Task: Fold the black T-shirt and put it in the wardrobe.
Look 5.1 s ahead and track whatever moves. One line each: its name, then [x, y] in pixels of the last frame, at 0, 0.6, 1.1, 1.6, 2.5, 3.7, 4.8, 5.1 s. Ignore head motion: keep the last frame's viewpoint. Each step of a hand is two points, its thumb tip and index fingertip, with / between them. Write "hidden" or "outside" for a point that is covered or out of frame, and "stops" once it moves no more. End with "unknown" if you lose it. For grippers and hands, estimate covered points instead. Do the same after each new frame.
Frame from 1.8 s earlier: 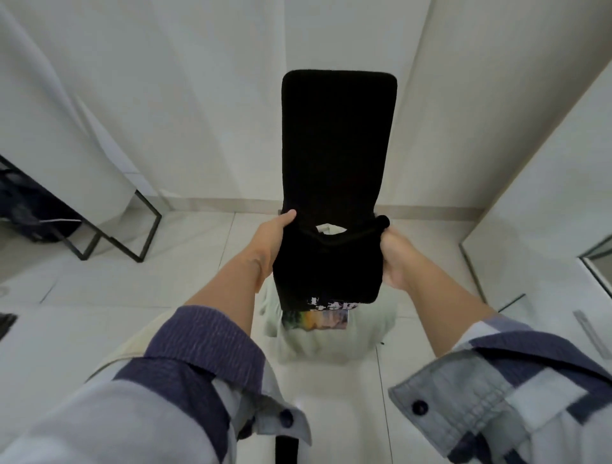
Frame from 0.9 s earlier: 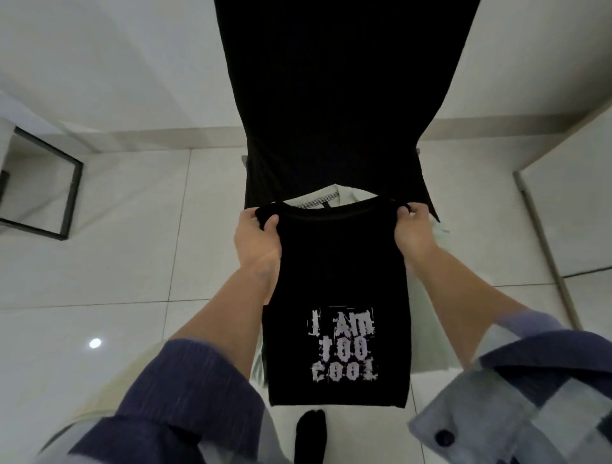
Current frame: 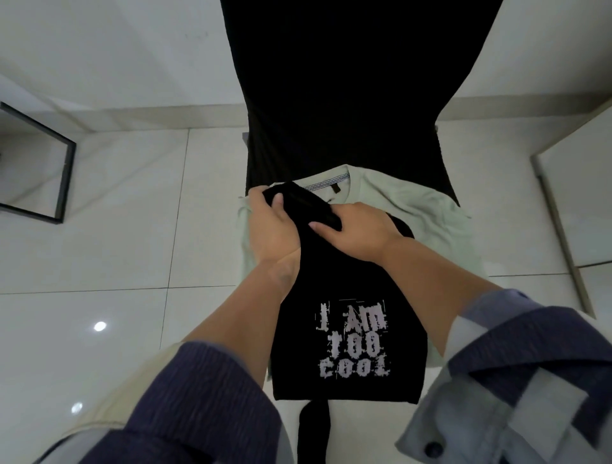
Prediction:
black T-shirt with white lettering: [346, 298] [467, 222] hidden hidden hidden outside hidden hidden
left hand: [271, 193]/[269, 188] [385, 306]/[352, 286] unknown
right hand: [310, 219]/[322, 222] [588, 15]/[520, 54] unknown

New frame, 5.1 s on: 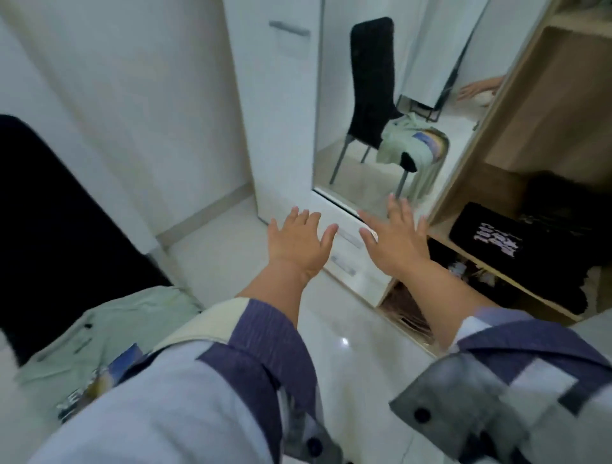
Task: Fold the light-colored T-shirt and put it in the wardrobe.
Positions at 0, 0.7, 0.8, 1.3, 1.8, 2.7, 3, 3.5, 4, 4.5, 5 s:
pale green Nevada T-shirt: [105, 349] [105, 349] [105, 349] [106, 372] [112, 376] outside outside hidden hidden outside outside
left hand: [332, 223]/[318, 210] outside outside [24, 373]/[0, 360] [3, 388]/[13, 387] outside unknown
right hand: [363, 225]/[361, 205] [52, 330]/[57, 298] [37, 331]/[41, 301] [88, 324]/[83, 309] [106, 316]/[111, 316] outside outside outside unknown

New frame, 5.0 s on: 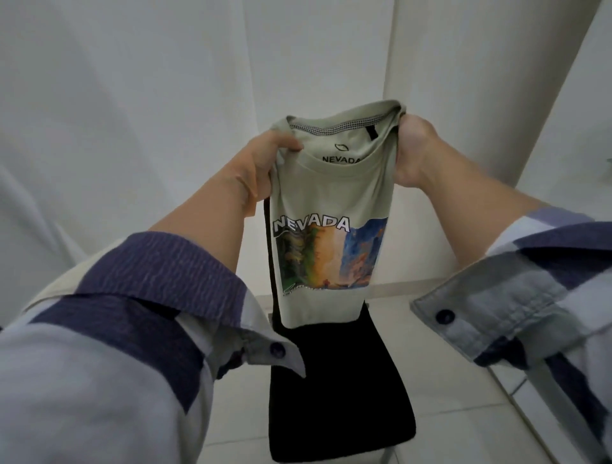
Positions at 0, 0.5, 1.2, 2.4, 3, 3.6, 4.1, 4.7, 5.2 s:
pale green Nevada T-shirt: [330, 225] [349, 389] [328, 401] [327, 389] [387, 379] outside outside outside outside
left hand: [303, 152]/[306, 144] [325, 348]/[327, 349] [303, 356]/[296, 359] [308, 355]/[287, 353] [357, 430]/[339, 425] [556, 265]/[556, 273] outside outside outside
right hand: [390, 129]/[362, 126] [392, 327]/[370, 326] [361, 353]/[353, 357] [311, 346]/[312, 343] [402, 321]/[403, 312] outside unknown

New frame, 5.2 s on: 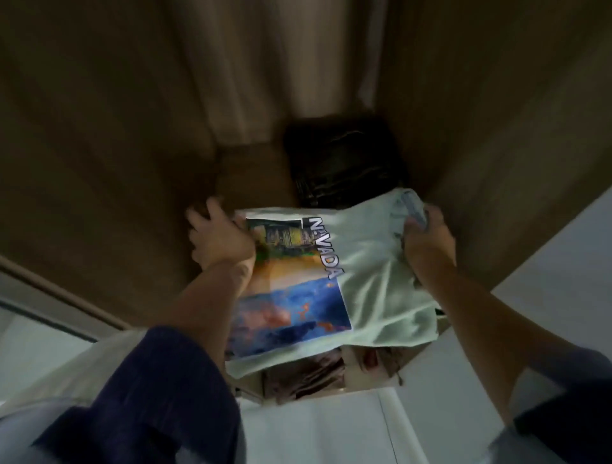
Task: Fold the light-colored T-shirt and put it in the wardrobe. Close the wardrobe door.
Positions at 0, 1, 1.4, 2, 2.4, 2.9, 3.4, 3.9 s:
pale green Nevada T-shirt: [335, 282] [347, 292] [347, 292] [347, 292] [347, 292] [347, 292] hidden hidden
white wardrobe door: [564, 277] [564, 277] [564, 277] [564, 277] hidden outside outside outside
left hand: [238, 215]/[219, 204] [298, 228]/[286, 190] unknown
right hand: [409, 217]/[417, 205] [374, 230]/[374, 211] unknown

